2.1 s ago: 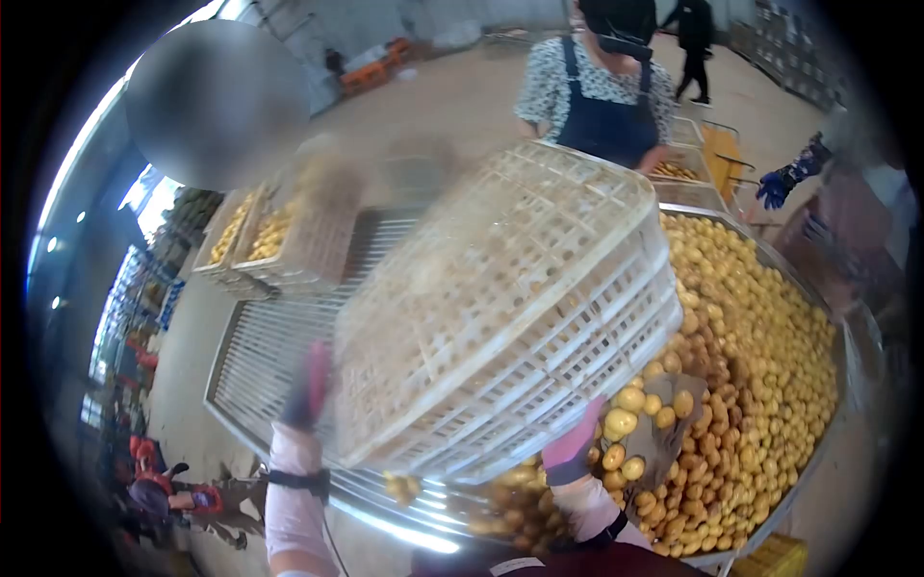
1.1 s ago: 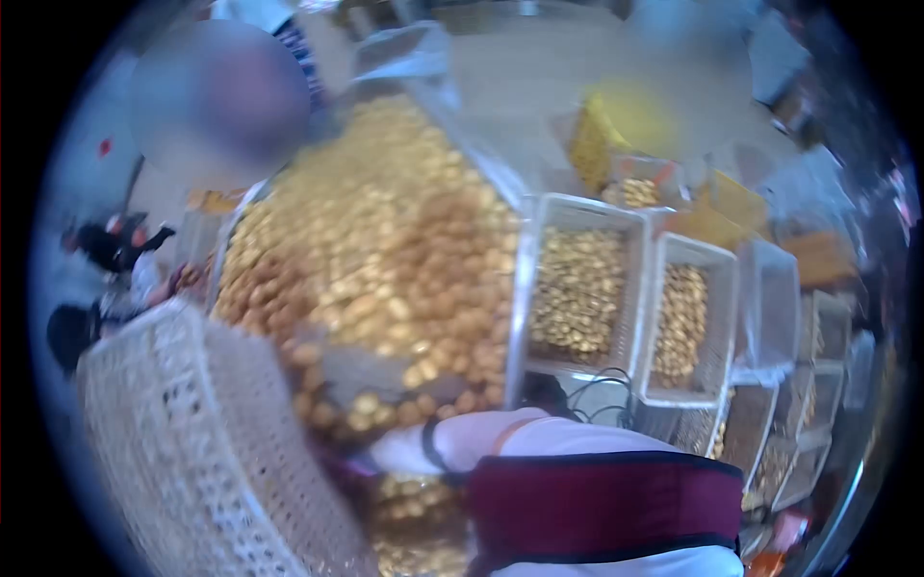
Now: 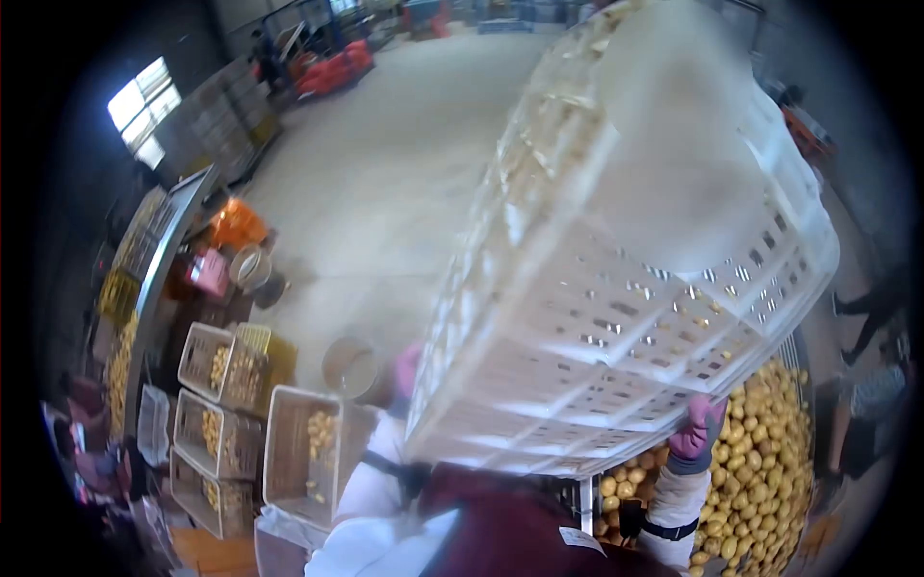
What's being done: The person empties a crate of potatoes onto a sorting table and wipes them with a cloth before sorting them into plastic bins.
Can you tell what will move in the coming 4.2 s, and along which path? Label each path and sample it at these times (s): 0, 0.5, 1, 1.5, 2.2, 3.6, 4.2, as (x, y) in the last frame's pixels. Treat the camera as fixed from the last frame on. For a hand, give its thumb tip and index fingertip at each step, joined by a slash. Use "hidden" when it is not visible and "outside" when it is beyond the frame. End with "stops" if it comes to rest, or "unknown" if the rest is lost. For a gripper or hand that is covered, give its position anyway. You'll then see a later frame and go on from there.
white plastic crate: (621, 274) (457, 316) (420, 304) (407, 308) (407, 308) hidden hidden
gray-brown wiping cloth: outside outside outside outside outside (828, 475) (773, 479)
left hand: (419, 341)/(443, 343) (329, 402)/(343, 399) (303, 470)/(320, 479) (346, 338)/(355, 339) (617, 438)/(629, 421) (755, 554)/(771, 539) (880, 372)/(884, 368)
right hand: (697, 400)/(707, 361) (412, 268)/(416, 260) (346, 293)/(345, 291) (494, 370)/(500, 363) outside (839, 527)/(846, 518) outside

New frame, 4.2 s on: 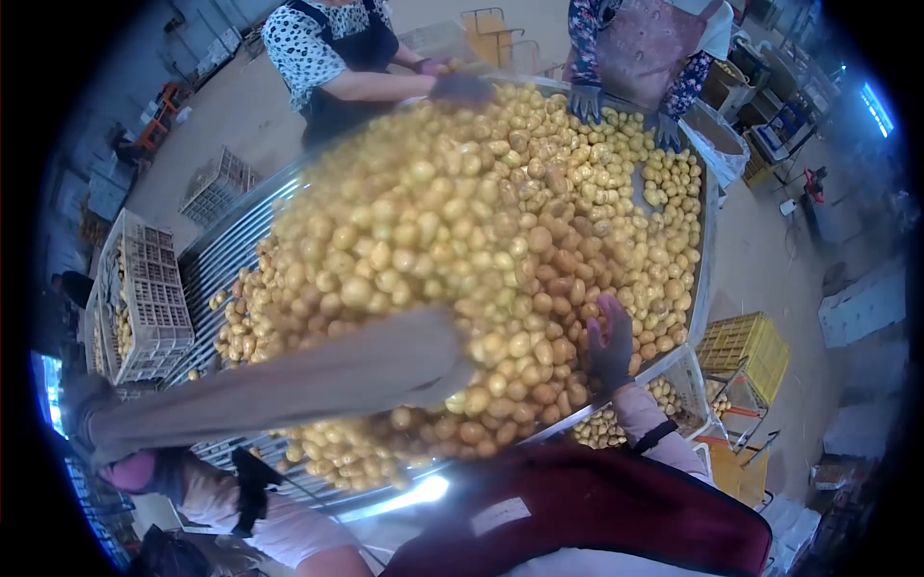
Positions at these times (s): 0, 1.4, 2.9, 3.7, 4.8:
gray-brown wiping cloth: (282, 389) (322, 429) stops
left hand: (86, 415)/(81, 374) (469, 351)/(467, 323) (516, 369)/(511, 344) (516, 372)/(512, 349) (506, 320)/(502, 295)
right hand: (588, 322)/(597, 298) (514, 325)/(497, 307) (651, 332)/(663, 319) (671, 367)/(677, 350) (562, 302)/(553, 286)

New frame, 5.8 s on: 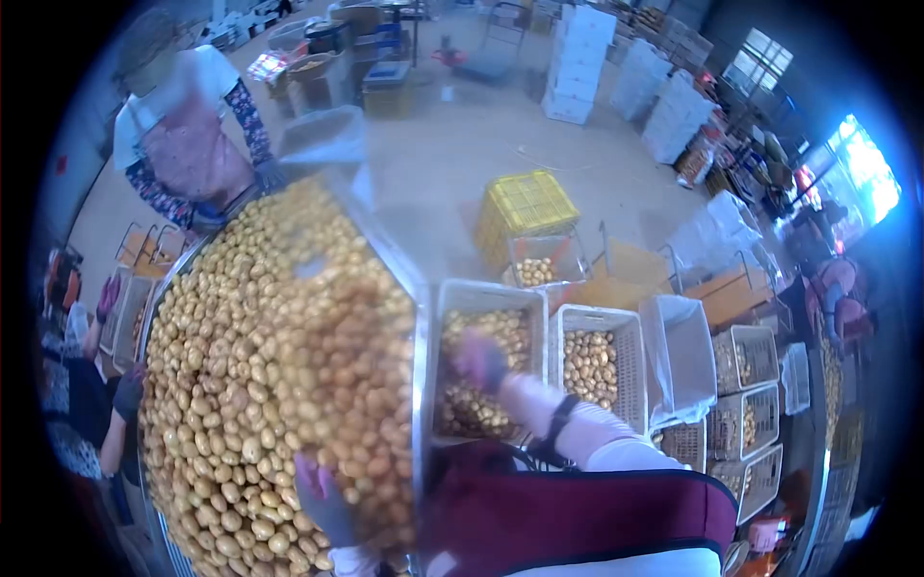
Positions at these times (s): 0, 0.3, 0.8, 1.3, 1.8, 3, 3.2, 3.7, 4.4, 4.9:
gray-brown wiping cloth: outside outside outside outside outside outside (318, 561) (304, 519) (332, 420) (280, 512)
left hand: (324, 471)/(302, 456) (296, 492)/(277, 478) (289, 460)/(256, 444) (291, 451)/(259, 439) (316, 483)/(290, 469) outside outside outside (373, 544)/(363, 539) outside
right hand: (457, 344)/(455, 342) (634, 282)/(626, 291) (341, 383)/(329, 356) (256, 299)/(244, 284) (275, 394)/(267, 381) (279, 527)/(271, 526) (237, 339)/(237, 328) (283, 193)/(282, 187) (328, 116)/(329, 107) (278, 164)/(277, 152)

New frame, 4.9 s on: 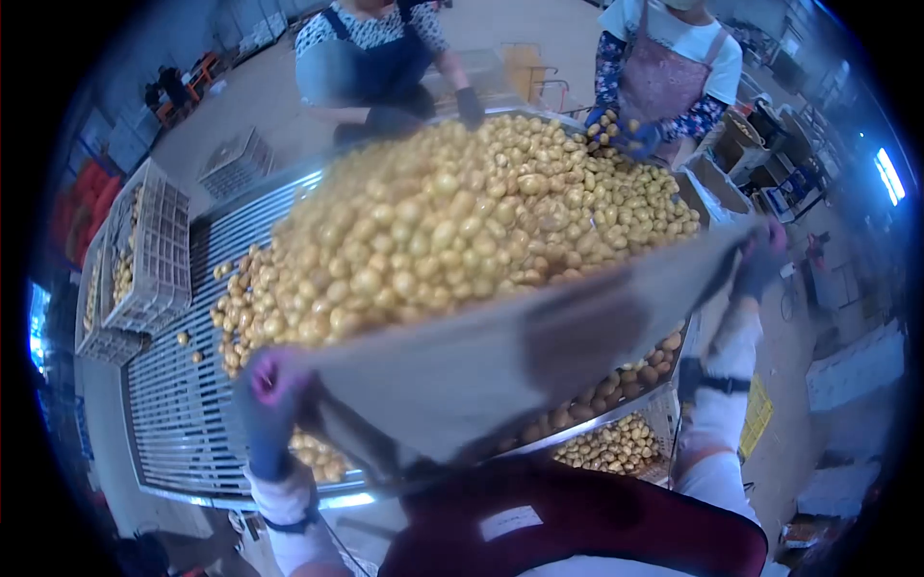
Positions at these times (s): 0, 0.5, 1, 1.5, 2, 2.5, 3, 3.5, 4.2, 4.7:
gray-brown wiping cloth: (498, 361) (470, 242) (476, 246) (468, 252) (487, 264) (488, 251) (477, 272) (479, 253) (513, 270) (553, 246)
left hand: (302, 369)/(294, 348) (406, 262)/(405, 233) (432, 255)/(427, 222) (440, 250)/(436, 220) (436, 255)/(435, 226) (446, 254)/(448, 222) (449, 257)/(445, 225) (475, 260)/(467, 233) (520, 305)/(521, 279) (560, 257)/(557, 242)
right hand: (759, 224)/(762, 214) (535, 195)/(539, 180) (521, 253)/(517, 233) (506, 191)/(503, 189) (542, 269)/(545, 250) (553, 204)/(559, 189) (506, 273)/(503, 262) (489, 206)/(491, 198) (572, 298)/(573, 262) (589, 199)/(591, 181)

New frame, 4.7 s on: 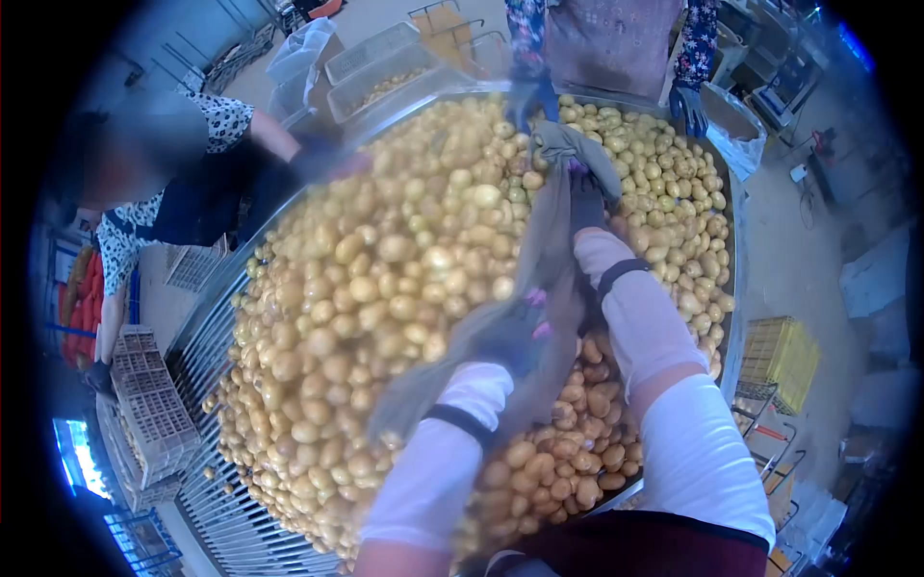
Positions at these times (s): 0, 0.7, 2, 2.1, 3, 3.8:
gray-brown wiping cloth: (534, 296) (499, 384) (520, 390) (510, 394) (494, 398) (497, 392)
left hand: (545, 329)/(538, 298) (472, 459)/(463, 433) (512, 484)/(496, 450) stops
right hand: (568, 197)/(565, 169) (571, 319)/(577, 314) (581, 326)/(576, 300) (557, 378)/(548, 355) (550, 362)/(543, 334) (572, 345)/(572, 318)

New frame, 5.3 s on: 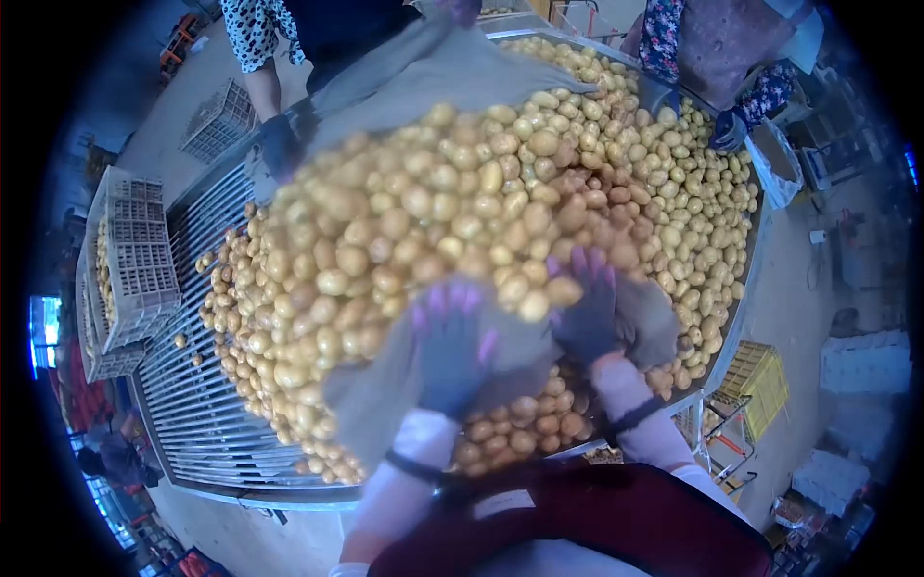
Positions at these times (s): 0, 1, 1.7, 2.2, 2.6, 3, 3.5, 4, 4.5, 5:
gray-brown wiping cloth: (505, 346) (479, 296) (510, 327) (509, 327) (496, 317) (453, 346) (254, 414) (282, 400) stops
left hand: (489, 337)/(468, 295) (485, 302)/(477, 295) (526, 346)/(525, 353) (503, 346)/(501, 341) (411, 390)/(405, 360) (377, 473)/(333, 401) (185, 460)/(164, 428) (399, 378)/(377, 354) (524, 323)/(523, 294) (410, 362)/(449, 345)
right hand: (554, 305)/(556, 262) (474, 227)/(454, 200) (538, 297)/(515, 266) (540, 304)/(526, 274) (609, 326)/(623, 302) (518, 388)/(539, 343) (585, 353)/(589, 323) (616, 279)/(618, 269) (574, 279)/(584, 243) (584, 290)/(567, 272)

